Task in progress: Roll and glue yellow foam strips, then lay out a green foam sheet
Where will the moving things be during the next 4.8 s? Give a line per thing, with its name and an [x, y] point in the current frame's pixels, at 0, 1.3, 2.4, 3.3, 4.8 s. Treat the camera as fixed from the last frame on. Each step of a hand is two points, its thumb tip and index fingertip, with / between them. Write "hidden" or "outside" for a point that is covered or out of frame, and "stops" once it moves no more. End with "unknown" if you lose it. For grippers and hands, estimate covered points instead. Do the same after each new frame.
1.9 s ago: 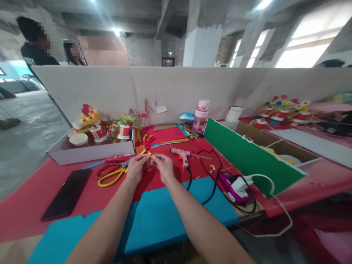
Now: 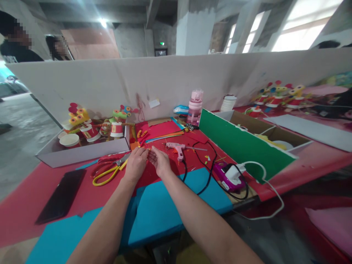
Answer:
red and yellow folded strip: [149, 150] [143, 152] [142, 148] [143, 149] [144, 151]
left hand: [148, 154]/[150, 152] [142, 148]/[142, 151] [137, 148]/[139, 147] [143, 151]/[142, 149] [141, 152]/[142, 147]
right hand: [152, 147]/[152, 150] [153, 146]/[149, 151] [146, 150]/[146, 146] stops

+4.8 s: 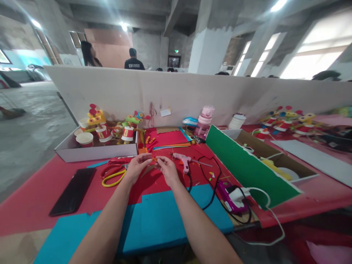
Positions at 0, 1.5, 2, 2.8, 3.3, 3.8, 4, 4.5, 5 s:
red and yellow folded strip: [154, 160] [153, 160] [152, 160] [146, 152] [144, 132] hidden hidden hidden hidden
yellow foam strip: hidden hidden hidden [142, 161] [142, 161] [147, 162] [149, 163] [154, 164] [158, 161]
left hand: [152, 160]/[152, 155] [150, 160]/[149, 157] [150, 159]/[149, 156] [145, 153]/[144, 152] [148, 142]/[149, 143] [146, 155]/[146, 155] [143, 153]/[143, 153] [148, 149]/[149, 154] [145, 155]/[145, 155]
right hand: [158, 159]/[157, 158] [158, 159]/[157, 155] [157, 159]/[157, 159] [162, 157]/[159, 162] [155, 161]/[155, 166] [156, 161]/[154, 164] [156, 160]/[155, 164] [152, 162]/[150, 166] [157, 158]/[153, 163]

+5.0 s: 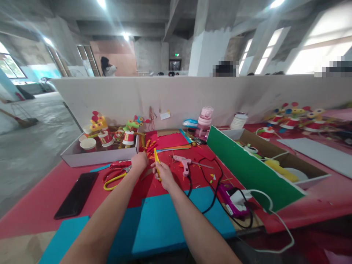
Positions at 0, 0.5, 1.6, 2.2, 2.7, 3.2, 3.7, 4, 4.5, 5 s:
red foam strip: hidden hidden [156, 166] [154, 167] [153, 172] stops
left hand: [146, 158]/[145, 159] [149, 155]/[146, 155] [154, 167]/[155, 171] [152, 168]/[153, 172] [154, 165]/[151, 170] [152, 164]/[148, 170] [151, 166]/[149, 171] [149, 164]/[149, 169] [152, 165]/[149, 169] [146, 164]/[146, 167]
right hand: [155, 161]/[153, 165] [158, 159]/[156, 164] [157, 161]/[159, 165] [154, 163]/[158, 168] [156, 162]/[158, 165] [152, 166]/[156, 169] stops

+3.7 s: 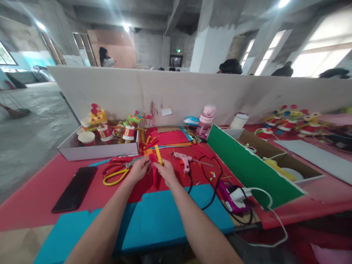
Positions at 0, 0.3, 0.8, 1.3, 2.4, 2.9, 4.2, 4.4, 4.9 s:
left hand: [153, 161]/[151, 166] [151, 160]/[150, 165] [153, 161]/[151, 165] [148, 160]/[147, 163] [151, 161]/[151, 159] [153, 163]/[152, 164] [152, 162]/[151, 161] [152, 162]/[151, 163] [150, 163]/[147, 166]

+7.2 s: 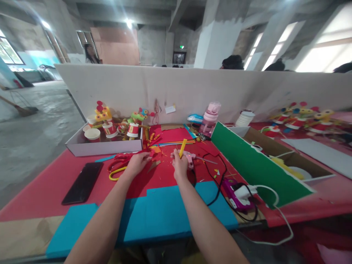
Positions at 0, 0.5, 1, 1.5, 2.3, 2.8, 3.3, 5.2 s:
red foam sheet: [174, 136] [174, 136] [174, 136] [174, 136] [168, 137] [166, 137] [167, 136] [164, 127]
left hand: [149, 158]/[152, 157] [158, 171]/[167, 173] [141, 157]/[146, 155] [152, 161]/[157, 161] [155, 164]/[161, 165] [155, 165]/[161, 167] [156, 165]/[162, 167] [166, 132]/[166, 134]

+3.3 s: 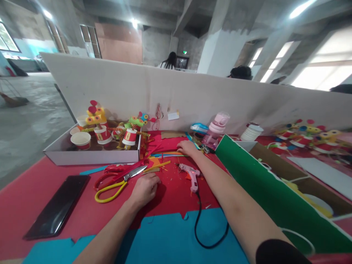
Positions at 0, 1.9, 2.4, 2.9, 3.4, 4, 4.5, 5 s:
red foam sheet: [168, 145] [167, 135] [172, 137] [168, 136] [168, 138] [168, 138] [167, 138] [177, 139]
green foam sheet: hidden [173, 147] [173, 147] [168, 141] [169, 143] [170, 144] [168, 143] [173, 145]
left hand: [154, 183]/[161, 186] [168, 142]/[167, 142] [170, 144]/[169, 144] [168, 151]/[166, 151] [169, 148]/[167, 149] [171, 148]/[172, 148] [170, 149]/[171, 148] [166, 142]/[168, 140]

